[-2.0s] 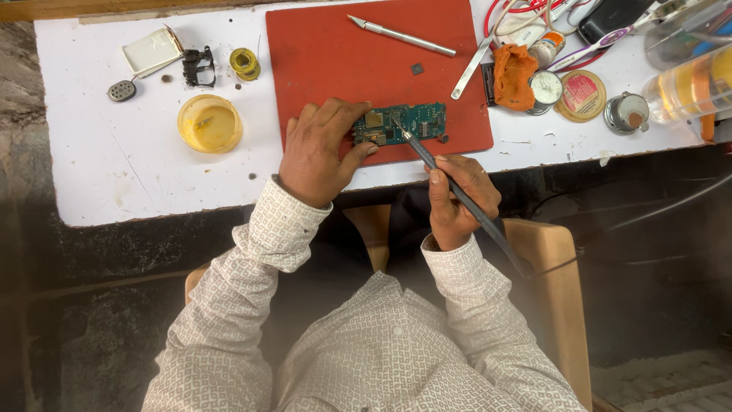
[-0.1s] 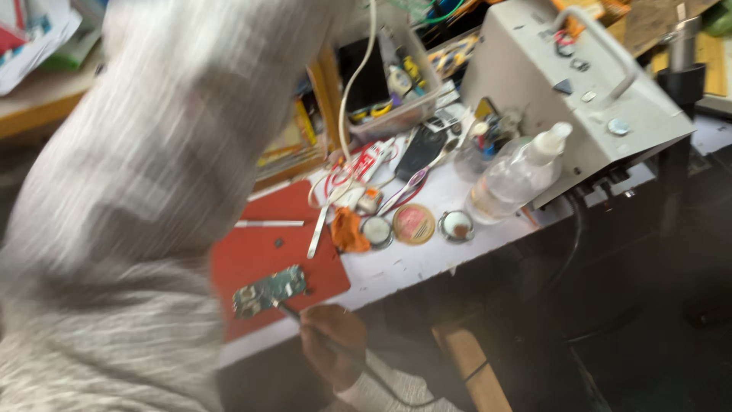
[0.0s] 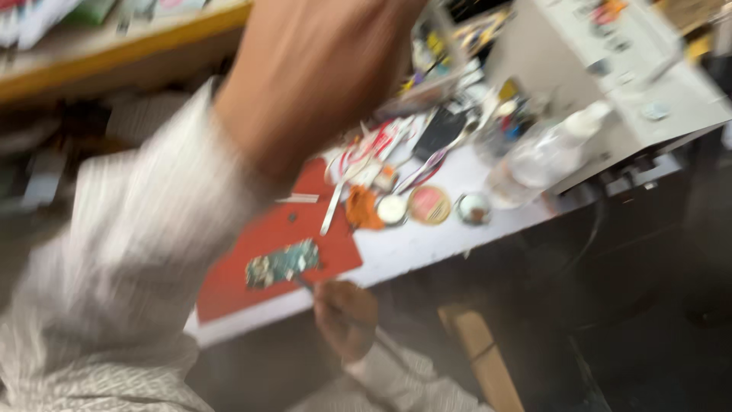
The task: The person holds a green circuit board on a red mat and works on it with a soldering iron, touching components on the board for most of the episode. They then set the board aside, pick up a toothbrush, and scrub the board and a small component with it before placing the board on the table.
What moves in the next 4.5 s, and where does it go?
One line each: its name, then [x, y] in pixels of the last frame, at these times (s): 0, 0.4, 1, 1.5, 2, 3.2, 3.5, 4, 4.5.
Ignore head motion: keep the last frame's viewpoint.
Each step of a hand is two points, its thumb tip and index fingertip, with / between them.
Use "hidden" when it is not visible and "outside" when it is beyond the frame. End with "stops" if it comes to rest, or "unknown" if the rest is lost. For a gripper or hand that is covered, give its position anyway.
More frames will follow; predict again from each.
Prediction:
left hand: [354, 70]/[392, 48] [237, 297]/[218, 263] [261, 290]/[244, 265] [264, 288]/[246, 263] stops

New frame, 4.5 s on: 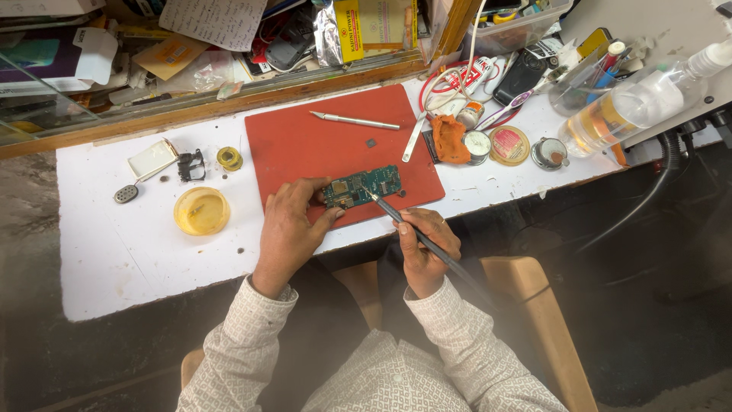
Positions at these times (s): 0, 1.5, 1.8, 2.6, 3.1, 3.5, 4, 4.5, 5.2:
right hand: [404, 222]/[404, 215] [401, 225]/[403, 218] [398, 226]/[402, 218] [393, 226]/[397, 219] [398, 225]/[401, 219] [400, 224]/[403, 218] [398, 225]/[400, 218] [398, 224]/[401, 219] [389, 226]/[393, 219]

